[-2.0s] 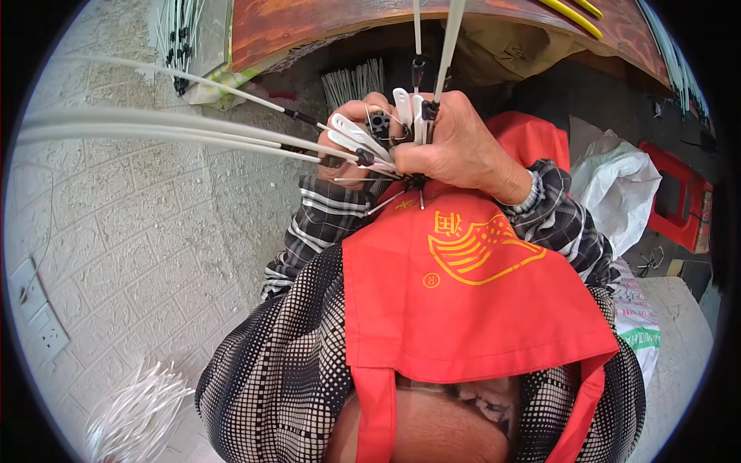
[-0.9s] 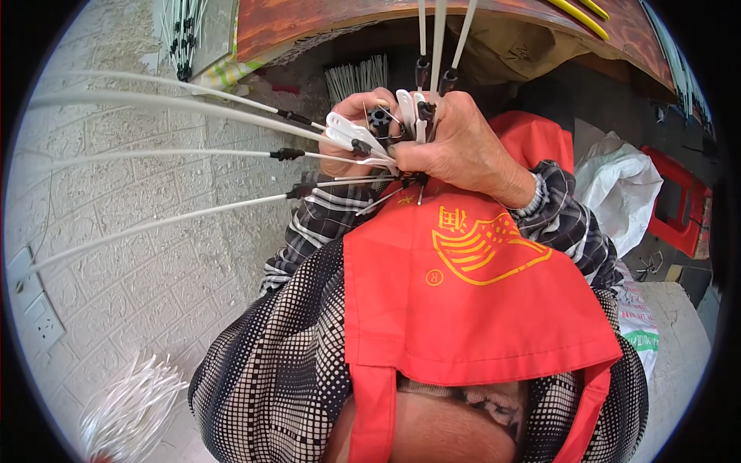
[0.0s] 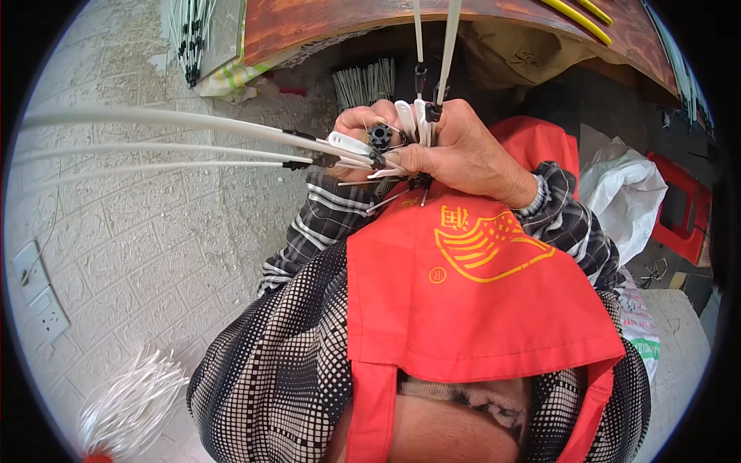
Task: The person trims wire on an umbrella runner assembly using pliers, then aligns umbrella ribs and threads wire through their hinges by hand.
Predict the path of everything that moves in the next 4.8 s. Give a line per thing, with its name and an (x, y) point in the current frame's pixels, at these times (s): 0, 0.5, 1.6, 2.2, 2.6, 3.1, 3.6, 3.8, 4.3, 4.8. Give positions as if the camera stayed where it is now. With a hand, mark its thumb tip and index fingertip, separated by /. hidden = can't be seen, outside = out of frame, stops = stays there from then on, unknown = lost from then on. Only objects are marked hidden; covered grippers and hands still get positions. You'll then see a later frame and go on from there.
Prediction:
umbrella frame with white ribs and black runner: (388, 148) (391, 149) (389, 136) (390, 138) (389, 126) (388, 130) (385, 151) (381, 161) (381, 171) (380, 173)
left hand: (363, 140)/(383, 123) (366, 137)/(381, 121) (381, 144)/(377, 114) (387, 132)/(379, 108) (380, 118)/(375, 100) (387, 130)/(384, 110) (377, 152)/(375, 127) (374, 162)/(372, 136) (373, 172)/(372, 150) (385, 181)/(379, 150)
right hand: (398, 159)/(399, 149) (402, 156)/(418, 151) (391, 140)/(412, 128) (439, 148)/(405, 125) (428, 135)/(402, 113) (413, 136)/(411, 133) (396, 159)/(411, 148) (393, 167)/(409, 154) (392, 175)/(411, 165) (394, 181)/(409, 165)

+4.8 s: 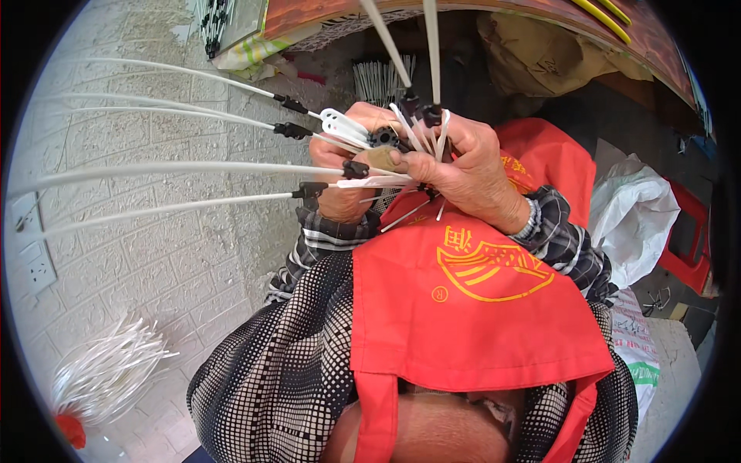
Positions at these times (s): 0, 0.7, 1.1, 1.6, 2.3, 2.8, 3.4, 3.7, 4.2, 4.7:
umbrella frame with white ribs and black runner: (388, 150) (392, 139) (389, 136) (386, 140) (389, 132) (390, 134) (390, 135) (387, 129) (408, 120) (415, 130)
left hand: (391, 158)/(389, 127) (391, 135)/(385, 118) (392, 132)/(380, 110) (389, 136)/(388, 114) (387, 131)/(390, 105) (391, 134)/(392, 105) (393, 135)/(389, 114) (388, 123)/(380, 107) (412, 121)/(403, 101) (360, 170)/(394, 89)
right hand: (401, 160)/(419, 146) (420, 151)/(431, 138) (420, 146)/(435, 137) (414, 144)/(422, 137) (414, 142)/(419, 135) (415, 142)/(414, 133) (405, 144)/(409, 138) (404, 140)/(408, 131) (413, 133)/(412, 111) (413, 151)/(418, 122)

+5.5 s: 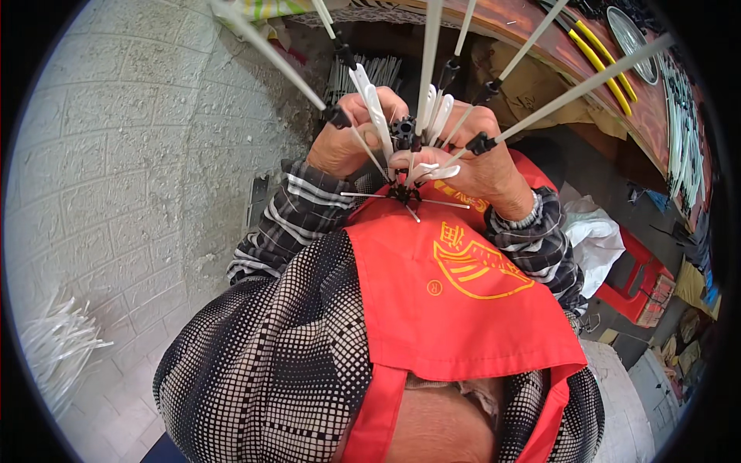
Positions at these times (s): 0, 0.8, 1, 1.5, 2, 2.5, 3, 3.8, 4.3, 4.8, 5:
umbrella frame with white ribs and black runner: (406, 141) (403, 131) (392, 134) (385, 139) (389, 143) (395, 136) (402, 132) (411, 140) (414, 133) (395, 134) (390, 129)
left hand: (380, 136)/(399, 115) (374, 110)/(389, 99) (379, 130)/(385, 104) (373, 136)/(380, 109) (367, 126)/(379, 111) (380, 123)/(377, 107) (386, 123)/(381, 106) (383, 131)/(393, 114) (376, 132)/(369, 84) (384, 150)/(368, 101) (378, 142)/(368, 101)
right hand: (408, 157)/(427, 144) (408, 141)/(413, 130) (399, 143)/(414, 134) (386, 154)/(413, 140) (394, 159)/(427, 148) (401, 146)/(426, 139) (407, 143)/(436, 138) (412, 155)/(428, 139) (425, 144)/(423, 131) (395, 143)/(422, 141) (387, 139)/(416, 139)

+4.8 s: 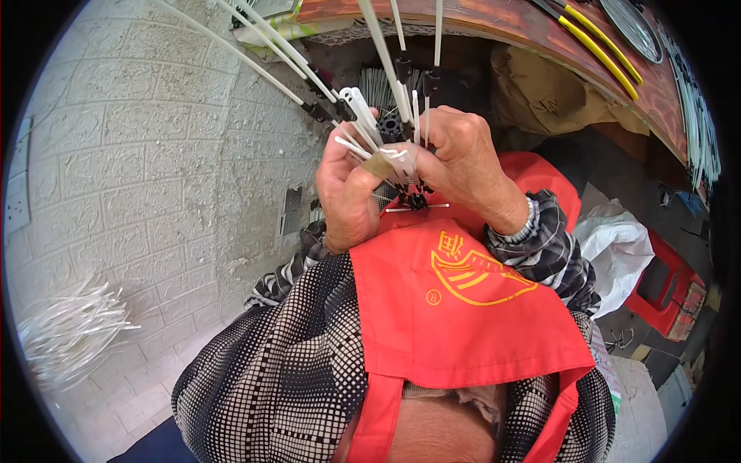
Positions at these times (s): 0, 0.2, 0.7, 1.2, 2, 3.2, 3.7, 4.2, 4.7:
umbrella frame with white ribs and black runner: (394, 141) (389, 137) (385, 125) (381, 125) (379, 132) (362, 158) (367, 154) (378, 170) (338, 142)
left hand: (382, 155)/(369, 112) (375, 149)/(368, 113) (387, 118)/(380, 97) (378, 123)/(376, 100) (383, 140)/(380, 109) (350, 162)/(373, 104) (354, 146)/(372, 112) (376, 173)/(389, 118) (316, 150)/(362, 100)
right hand: (393, 150)/(421, 146) (387, 146)/(417, 145) (398, 129)/(414, 130) (403, 128)/(416, 137) (400, 129)/(419, 139) (390, 143)/(388, 133) (399, 140)/(398, 129) (405, 165)/(417, 182) (561, 43)/(558, 22)

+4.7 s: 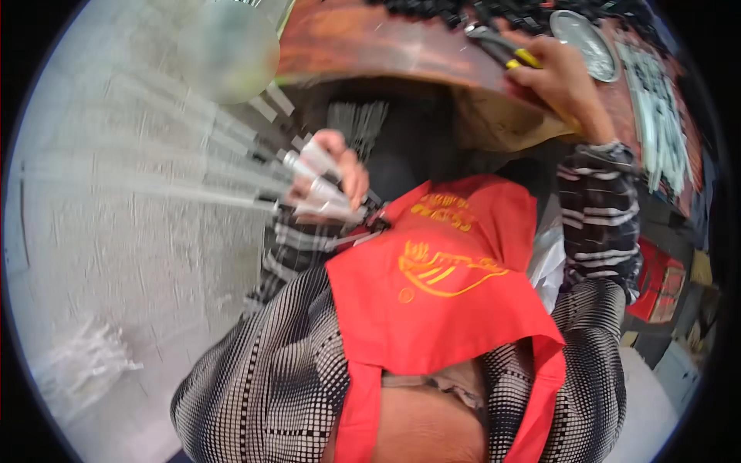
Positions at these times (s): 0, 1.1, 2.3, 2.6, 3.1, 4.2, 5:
umbrella frame with white ribs and black runner: (321, 185) (350, 183) (358, 209) (363, 204) (369, 212) (354, 200) (354, 200)
yellow-handled pliers: (521, 60) (427, 170) (435, 200) (440, 165) (444, 211) (438, 177) (444, 180)
left hand: (302, 194)/(339, 144) (345, 183)/(367, 144) (347, 230)/(381, 190) (347, 220)/(380, 175) (351, 226)/(394, 179) (343, 202)/(373, 174) (349, 190)/(375, 171)
right hand: (516, 70)/(514, 48) (432, 170)/(401, 135) (462, 238)/(448, 220) (450, 184)/(434, 148) (463, 250)/(450, 238) (453, 202)/(439, 148) (459, 189)/(443, 161)

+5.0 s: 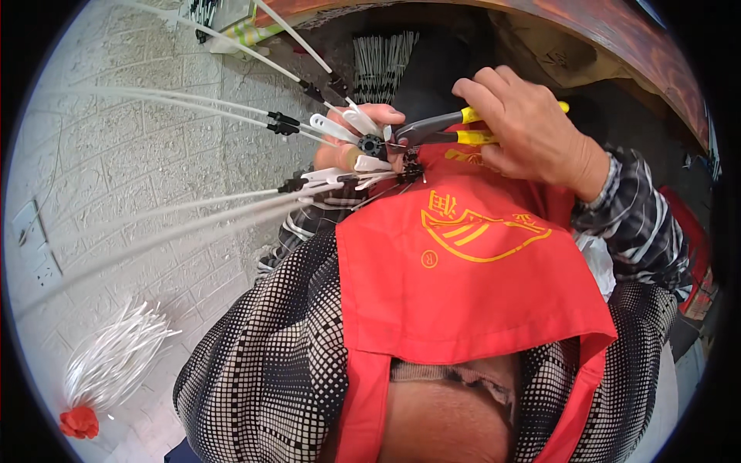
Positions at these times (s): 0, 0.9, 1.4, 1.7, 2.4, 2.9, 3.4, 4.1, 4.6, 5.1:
umbrella frame with white ribs and black runner: (369, 150) (373, 145) (380, 145) (378, 144) (375, 147) (377, 148) (368, 141) (373, 123) (344, 71) (324, 70)
yellow-handled pliers: (472, 125) (463, 117) (468, 122) (473, 113) (464, 119) (473, 114) (464, 95) (474, 92) outside hidden
left hand: (361, 140)/(392, 114) (365, 133)/(388, 110) (371, 164)/(399, 110) (357, 151)/(397, 111) (367, 160)/(401, 100) (353, 152)/(397, 105) (358, 131)/(387, 101) (388, 121)/(400, 75) (330, 72)/(355, 52) (352, 61)/(352, 43)
right hand: (492, 135)/(471, 101) (465, 111)/(460, 84) (477, 126)/(472, 112) (479, 117)/(474, 101) (478, 128)/(472, 113) (480, 119)/(474, 102) (464, 90)/(465, 82) (476, 96)/(479, 83) outside outside

